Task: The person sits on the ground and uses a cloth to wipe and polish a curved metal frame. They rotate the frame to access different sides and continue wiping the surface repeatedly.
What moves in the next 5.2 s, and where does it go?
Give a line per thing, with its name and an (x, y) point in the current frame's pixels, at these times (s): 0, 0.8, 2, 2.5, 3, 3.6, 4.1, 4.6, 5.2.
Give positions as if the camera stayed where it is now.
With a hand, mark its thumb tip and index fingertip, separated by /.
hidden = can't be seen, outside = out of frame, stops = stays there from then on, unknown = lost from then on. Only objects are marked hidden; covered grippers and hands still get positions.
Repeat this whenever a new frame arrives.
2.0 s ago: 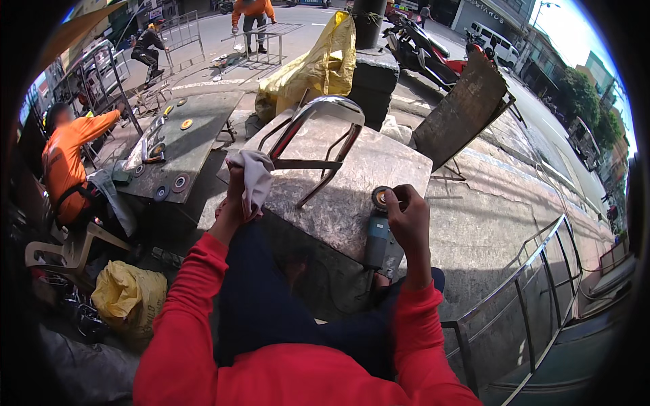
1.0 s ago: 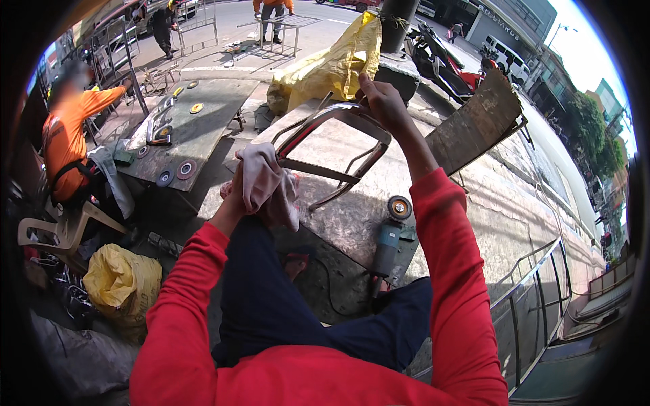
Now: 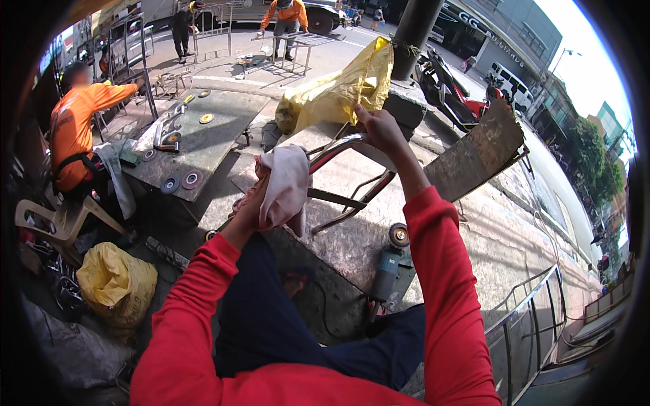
white and red cloth: (283, 187) (280, 186) (304, 179) (287, 197) (287, 196) (293, 195) (304, 181) (267, 208) (282, 190)
left hand: (279, 171)/(293, 165) (287, 181)/(290, 164) (330, 178)/(334, 169) (310, 173)/(305, 169) (308, 168)/(302, 164) (320, 176)/(312, 172) (321, 160)/(327, 148) (277, 180)/(281, 168) (272, 182)/(274, 171)
right hand: (355, 104)/(361, 131) (381, 95)/(364, 119) (373, 116)/(372, 140) (377, 125)/(376, 135) (375, 120)/(374, 131) (387, 126)/(382, 131) (376, 129)/(373, 123) (383, 126)/(384, 128) (385, 131)/(385, 130)

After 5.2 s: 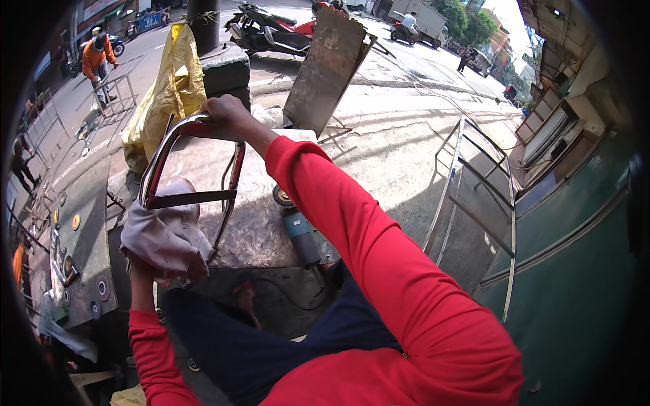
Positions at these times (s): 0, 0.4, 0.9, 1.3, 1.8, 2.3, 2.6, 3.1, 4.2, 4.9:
curved chrome metal frame: (193, 183) (203, 189) (205, 185) (207, 191) (218, 191) (206, 196) (211, 193) (226, 229) (132, 221) (217, 160)
white and red cloth: (165, 235) (162, 275) (159, 238) (162, 187) (165, 204) (164, 184) (166, 185) (196, 172) (180, 181) (199, 207)
left hand: (151, 236)/(147, 225) (128, 257)/(126, 246) (168, 214)/(159, 196) (179, 189)/(173, 163) (162, 195)/(151, 179) (182, 160)/(177, 164) (195, 167)/(187, 144) (201, 194)/(213, 164) (192, 164)/(180, 147) (186, 183)/(191, 173)
right hand: (203, 114)/(205, 112) (218, 115)/(216, 111) (226, 116)/(226, 116) (214, 122)/(220, 125) (229, 128)/(234, 139) (198, 149)/(210, 177) (206, 127)/(207, 169) (234, 110)/(200, 146) (205, 129)/(210, 149) (217, 121)/(225, 143)

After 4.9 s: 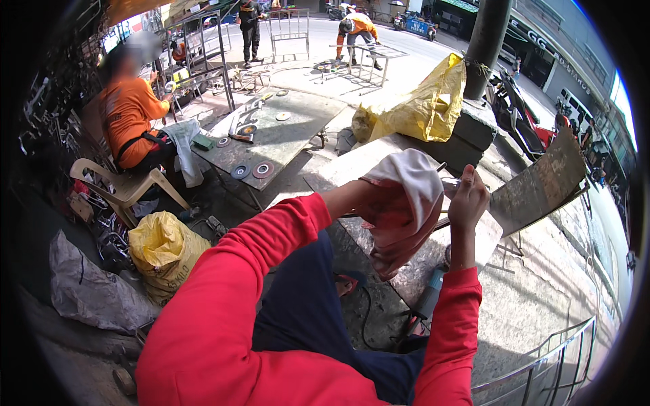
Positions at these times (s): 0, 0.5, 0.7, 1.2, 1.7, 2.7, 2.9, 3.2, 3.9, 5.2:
curved chrome metal frame: (449, 188) (407, 192) (404, 173) (415, 163) (418, 162) (416, 186) (417, 189) (412, 184) (401, 175) (412, 177)
white and red cloth: (408, 203) (356, 217) (366, 213) (388, 217) (379, 194) (400, 274) (396, 281) (410, 244) (399, 238) (408, 230)
left hand: (417, 181)/(422, 178) (373, 207)/(379, 194) (386, 211)/(388, 200) (417, 212)/(411, 205) (399, 188)/(401, 185) (420, 290)/(420, 289) (420, 288)/(420, 289) (431, 230)/(433, 238) (420, 244)/(417, 247) (404, 195)/(415, 191)
right hand: (472, 165)/(462, 182) (465, 134)/(460, 138) (449, 163)/(436, 173) (426, 159)/(416, 174) (415, 177)/(405, 185) (439, 139)/(434, 158) (444, 144)/(440, 163) (437, 141)/(433, 161) (424, 135)/(419, 161) (430, 158)/(439, 175)

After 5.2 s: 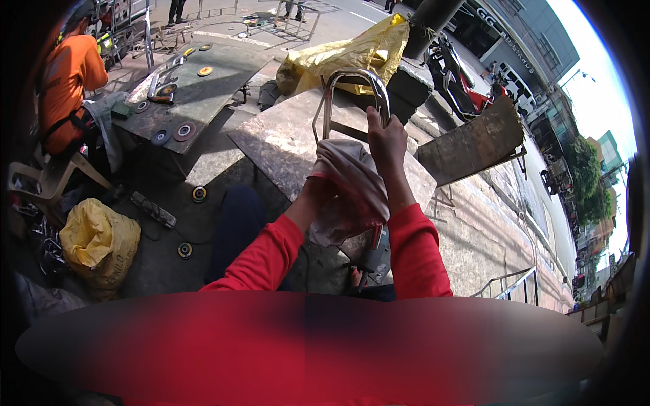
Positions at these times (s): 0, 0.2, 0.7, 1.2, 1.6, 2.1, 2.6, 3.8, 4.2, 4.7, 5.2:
curved chrome metal frame: (350, 130) (359, 137) (369, 151) (369, 154) (361, 149) (357, 135) (366, 133) (358, 143) (368, 148) (369, 151) (358, 164)
white and red cloth: (347, 185) (317, 173) (320, 209) (309, 218) (355, 184) (354, 181) (351, 162) (357, 191) (351, 171) (373, 192) (339, 169)
left hand: (343, 148)/(353, 144) (303, 142)/(307, 134) (332, 211)/(339, 195) (316, 185)/(328, 184) (385, 168)/(394, 169) (377, 156)/(378, 159) (369, 156)/(367, 160) (389, 160)/(400, 162) (372, 145)/(370, 152) (404, 184)/(404, 189) (347, 149)/(352, 153)
right hand: (371, 111)/(379, 128) (378, 114)/(389, 129) (393, 123)/(400, 139) (389, 122)/(398, 136) (381, 137)/(393, 145) (377, 143)/(389, 150) (377, 145)/(390, 152) (381, 129)/(394, 139) (382, 141)/(393, 148) (399, 141)/(400, 151) (373, 171)/(375, 179)

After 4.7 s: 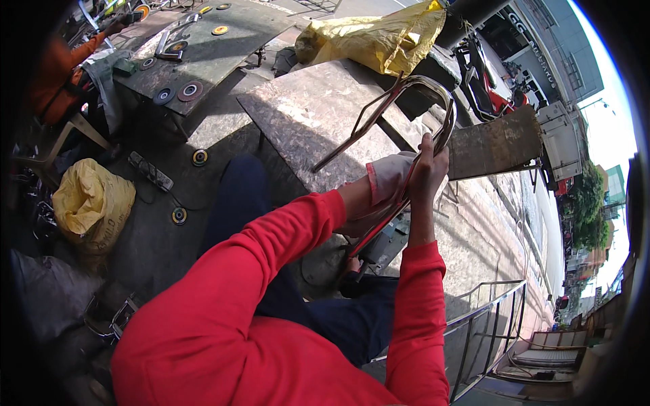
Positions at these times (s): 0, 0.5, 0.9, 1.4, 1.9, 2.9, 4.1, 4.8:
curved chrome metal frame: (391, 137) (376, 148) (398, 136) (345, 148) (389, 147) (400, 145) (378, 143) (387, 160)
white and red cloth: (388, 181) (354, 150) (370, 149) (353, 160) (362, 185) (346, 122) (333, 115) (318, 142)
left hand: (422, 179)/(421, 184) (365, 130)/(371, 135) (390, 145)/(380, 142) (346, 139)/(343, 145) (386, 177)/(386, 169) (371, 114)/(371, 119) (357, 108)/(355, 99) (330, 138)/(328, 126)
right hand: (428, 134)/(425, 144) (394, 161)/(394, 168) (397, 177)/(408, 177) (346, 190)/(372, 181) (396, 174)/(407, 174) (414, 171)/(419, 169) (402, 169)/(404, 174) (434, 209)/(409, 192)

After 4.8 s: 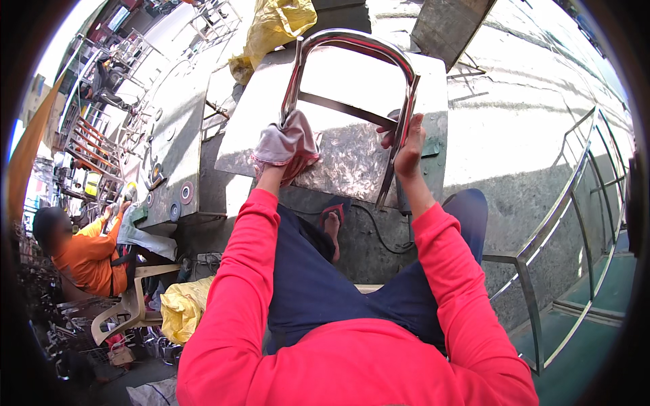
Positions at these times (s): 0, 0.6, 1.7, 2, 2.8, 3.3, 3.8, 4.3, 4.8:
curved chrome metal frame: (345, 110) (314, 145) (303, 54) (293, 83) (323, 74) (329, 80) (314, 87) (301, 96) (320, 91)
white and red cloth: (287, 147) (253, 205) (332, 149) (324, 171) (352, 168) (349, 190) (330, 192) (326, 188) (347, 156)
left hand: (293, 134)/(283, 127) (253, 176)/(244, 166) (323, 117)/(317, 102) (321, 142)/(315, 128) (358, 145)/(355, 131) (365, 181)/(352, 163) (350, 184)/(343, 165) (341, 184)/(328, 171) (365, 188)/(351, 169)
right hand: (423, 116)/(388, 119) (408, 125)/(368, 136) (381, 77)/(370, 90) (360, 81)/(357, 92) (318, 48)/(345, 45) (345, 13)/(349, 34) (367, 187)/(381, 190) (355, 178)/(349, 170) (381, 91)/(376, 69)

